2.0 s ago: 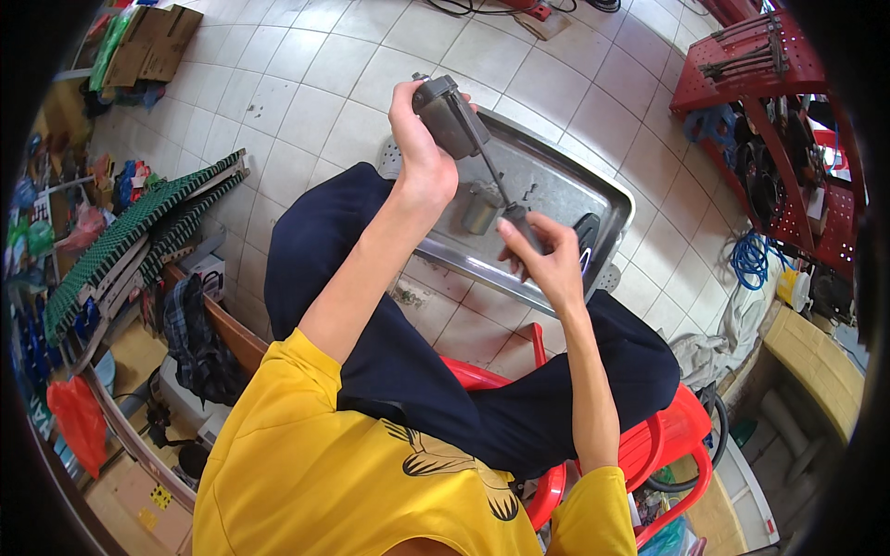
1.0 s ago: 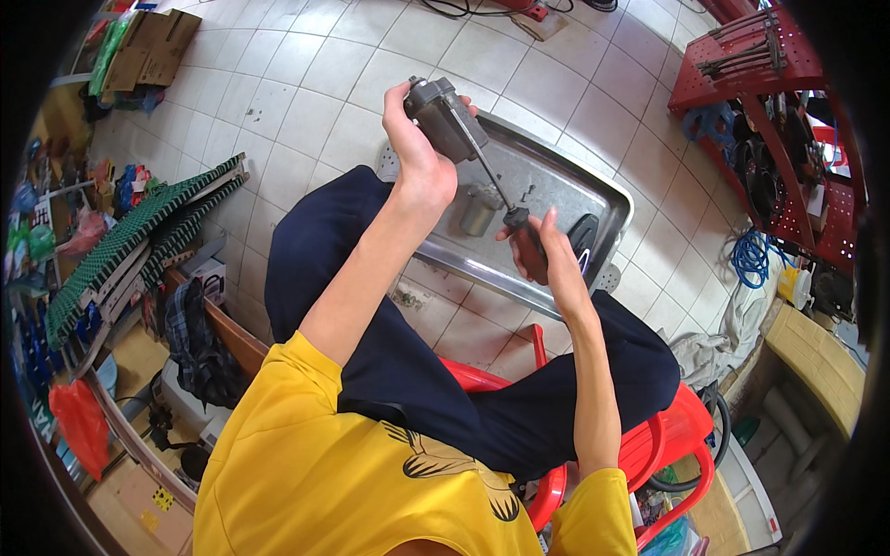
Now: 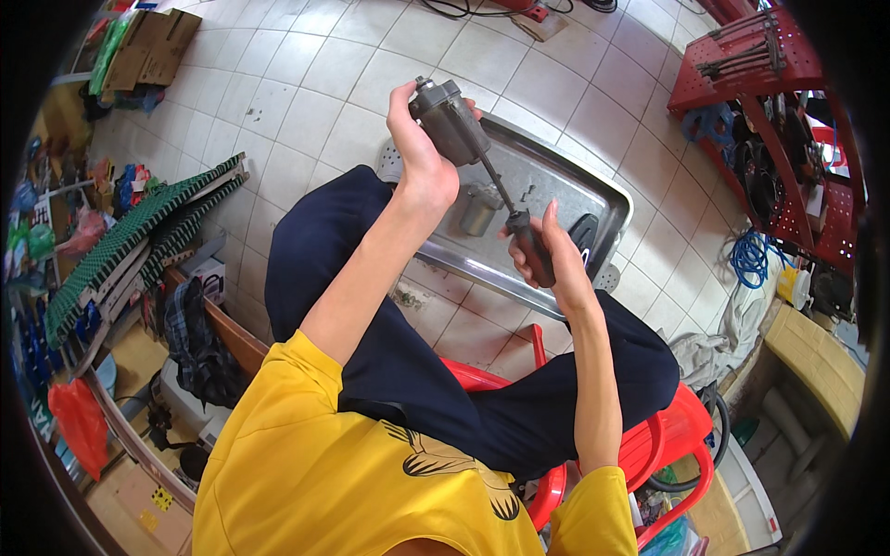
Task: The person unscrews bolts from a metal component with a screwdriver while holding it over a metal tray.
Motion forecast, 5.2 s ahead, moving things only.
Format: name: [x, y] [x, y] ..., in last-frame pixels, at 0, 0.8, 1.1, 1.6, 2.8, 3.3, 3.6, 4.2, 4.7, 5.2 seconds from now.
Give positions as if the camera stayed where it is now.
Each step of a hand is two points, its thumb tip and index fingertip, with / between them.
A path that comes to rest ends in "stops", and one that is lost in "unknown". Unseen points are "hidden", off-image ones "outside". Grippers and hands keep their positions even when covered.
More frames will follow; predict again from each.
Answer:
dark gray metal motor housing: [449, 122] [448, 118] [441, 118] [449, 123] [441, 110] [440, 112] [445, 112] [444, 113] [430, 106] [428, 104]
long screwdriver with dark handle: [512, 210] [513, 206] [506, 207] [506, 210] [516, 191] [508, 197] [508, 195] [506, 195] [497, 194] [494, 195]
left hand: [408, 83]/[457, 89] [406, 81]/[455, 85] [400, 83]/[450, 85] [410, 84]/[455, 88] [402, 76]/[443, 76] [401, 77]/[441, 79] [407, 73]/[445, 81] [409, 74]/[448, 80] [392, 70]/[427, 73] [387, 69]/[426, 71]
right hand: [536, 205]/[513, 235] [542, 205]/[510, 239] [529, 211]/[511, 231] [505, 227]/[501, 240] [537, 210]/[519, 209] [537, 204]/[510, 227] [523, 210]/[514, 226] [499, 220]/[508, 224] [517, 209]/[490, 212] [521, 210]/[493, 225]

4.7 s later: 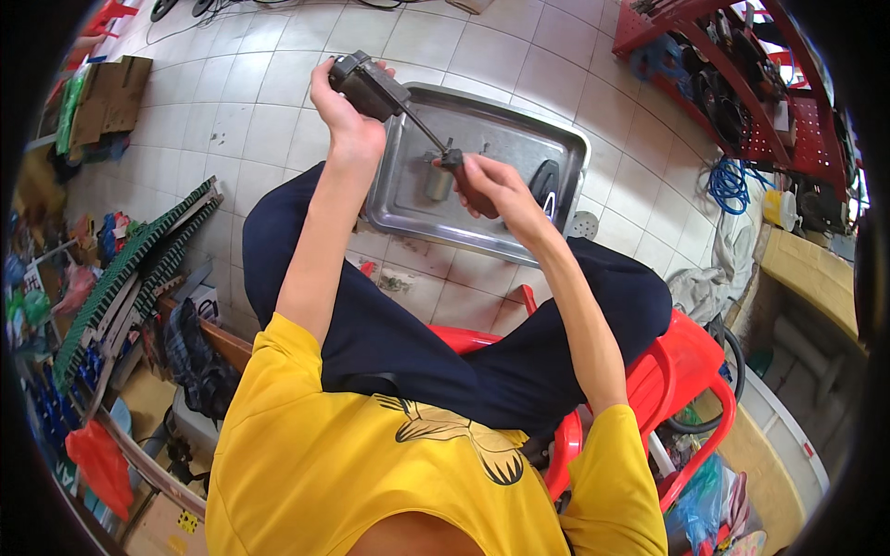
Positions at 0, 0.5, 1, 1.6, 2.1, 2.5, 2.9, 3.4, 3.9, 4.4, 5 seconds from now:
dark gray metal motor housing: [369, 86] [367, 85] [372, 90] [371, 91] [369, 92] [369, 91] [373, 93] [385, 97] [381, 102] stops
long screwdriver with dark handle: [444, 150] [441, 151] [448, 149] [449, 148] [455, 141] [448, 148] [444, 158] [460, 155] [467, 160] [466, 163] [474, 160]
left hand: [328, 61]/[361, 58] [323, 61]/[360, 57] [330, 64]/[367, 62] [330, 66]/[364, 60] [329, 68]/[364, 62] [328, 67]/[365, 62] [331, 70]/[365, 65] [343, 72]/[381, 69] [341, 78]/[376, 73] [325, 73]/[369, 71] [338, 75]/[376, 76]
right hand: [464, 158]/[442, 169] [469, 159]/[447, 180] [470, 157]/[456, 176] [474, 157]/[464, 177] [476, 151]/[468, 164] [470, 160]/[461, 173] [454, 174]/[452, 190] [483, 151]/[471, 174] [486, 155]/[470, 190] [489, 160]/[471, 180] [474, 183]/[485, 178]

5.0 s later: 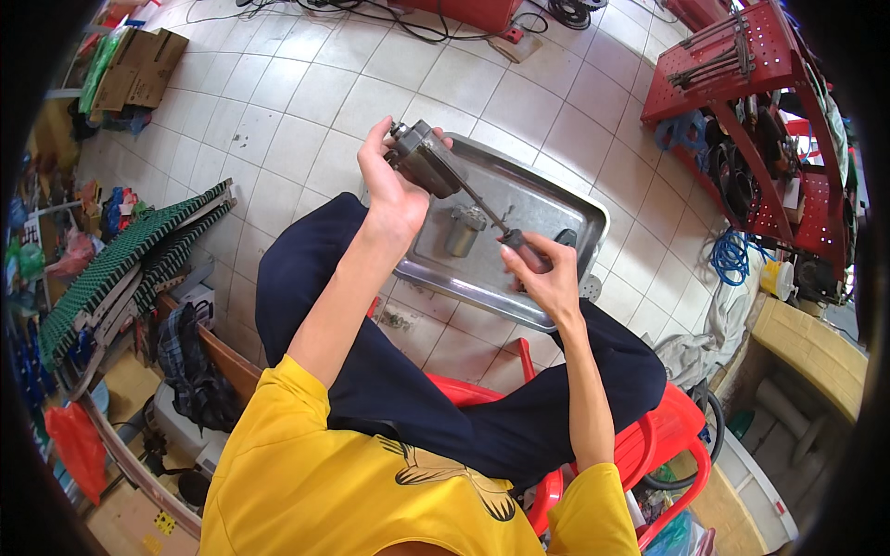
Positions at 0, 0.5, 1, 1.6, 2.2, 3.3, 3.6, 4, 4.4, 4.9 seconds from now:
right hand: [501, 252]/[510, 246] [505, 246]/[507, 245] [522, 233]/[520, 235] [512, 235]/[500, 260] [521, 233]/[516, 246] [509, 240]/[495, 251] [497, 252]/[491, 250] [519, 232]/[499, 233] [497, 253]/[495, 262] [507, 240]/[500, 253]

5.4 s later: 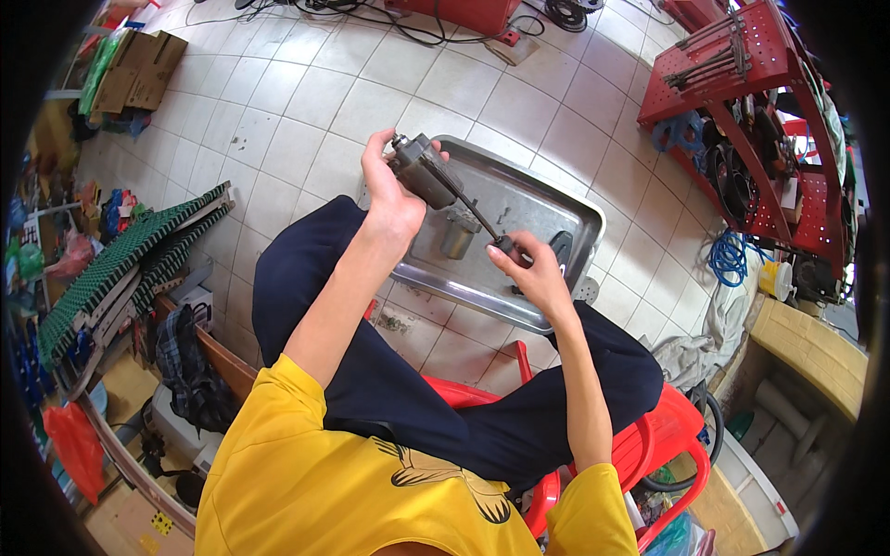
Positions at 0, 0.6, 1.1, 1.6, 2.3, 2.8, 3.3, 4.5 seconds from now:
right hand: [487, 254]/[504, 252] [490, 255]/[514, 246] [494, 254]/[514, 241] [494, 254]/[513, 244] [493, 255]/[512, 243] [490, 256]/[500, 251] [490, 254]/[494, 250] [507, 237]/[521, 213]

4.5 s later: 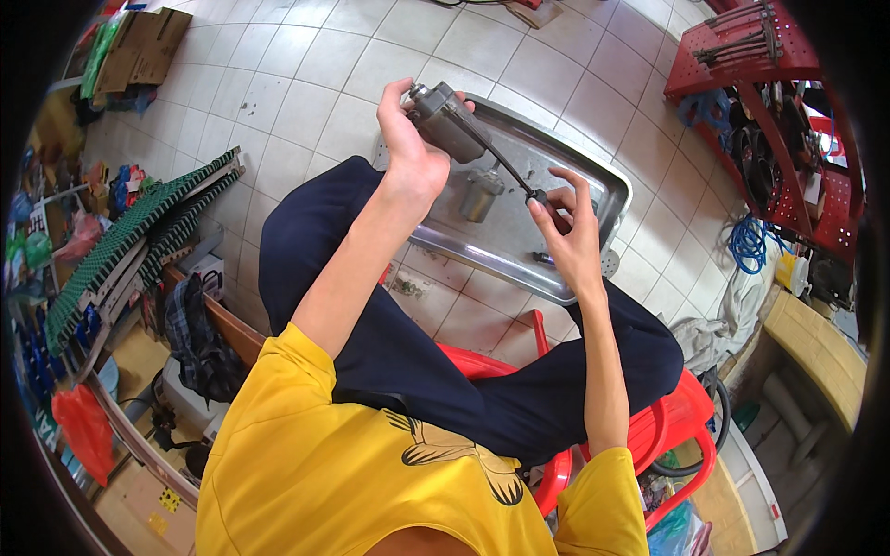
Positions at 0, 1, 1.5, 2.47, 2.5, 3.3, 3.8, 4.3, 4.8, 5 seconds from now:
dark gray metal motor housing: [448, 124] [456, 130] [486, 159] [510, 192] [511, 193] [462, 142] [464, 142] [509, 168] [524, 239] [517, 237]
long screwdriver with dark handle: [528, 190] [547, 197] [572, 182] [553, 188] [553, 189] [538, 212] [559, 213] [613, 216] [601, 359] [579, 368]
left hand: [405, 79]/[447, 89] [416, 85]/[459, 96] [464, 109]/[492, 127] [502, 146]/[501, 157] [503, 147]/[499, 157] [423, 104]/[460, 110] [429, 111]/[464, 113] [485, 113]/[519, 134] [495, 190]/[534, 194] [485, 193]/[521, 196]
right hand: [532, 201]/[548, 177] [542, 203]/[559, 191] [530, 196]/[536, 194] [519, 203]/[535, 198] [519, 203]/[535, 198] [544, 214]/[547, 223] [571, 212]/[568, 225] [608, 257]/[616, 219] [603, 402]/[618, 374] [583, 403]/[595, 380]

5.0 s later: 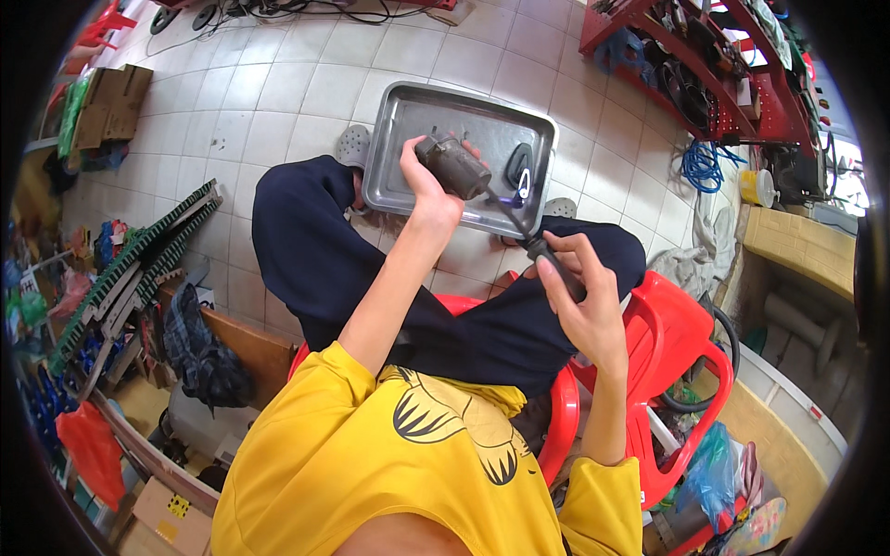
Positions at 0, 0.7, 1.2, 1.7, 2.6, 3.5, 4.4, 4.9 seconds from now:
dark gray metal motor housing: [455, 165] [441, 163] [442, 166] [442, 169] [445, 172] [407, 85] [391, 90] [392, 93]
long screwdriver with dark handle: [527, 235] [503, 227] [501, 234] [500, 236] [503, 240] [472, 146] [450, 153] [452, 153]
left hand: [420, 135]/[450, 134] [406, 137]/[440, 130] [405, 139]/[437, 135] [408, 143]/[440, 138] [409, 145]/[442, 141] [376, 55]/[402, 56] [360, 60]/[384, 58] [361, 63]/[384, 61]
right hand: [543, 265]/[548, 246] [517, 253]/[525, 234] [517, 261]/[526, 239] [515, 266]/[524, 244] [517, 270]/[527, 245] [483, 154]/[473, 161] [451, 164]/[448, 167] [461, 155]/[453, 166]

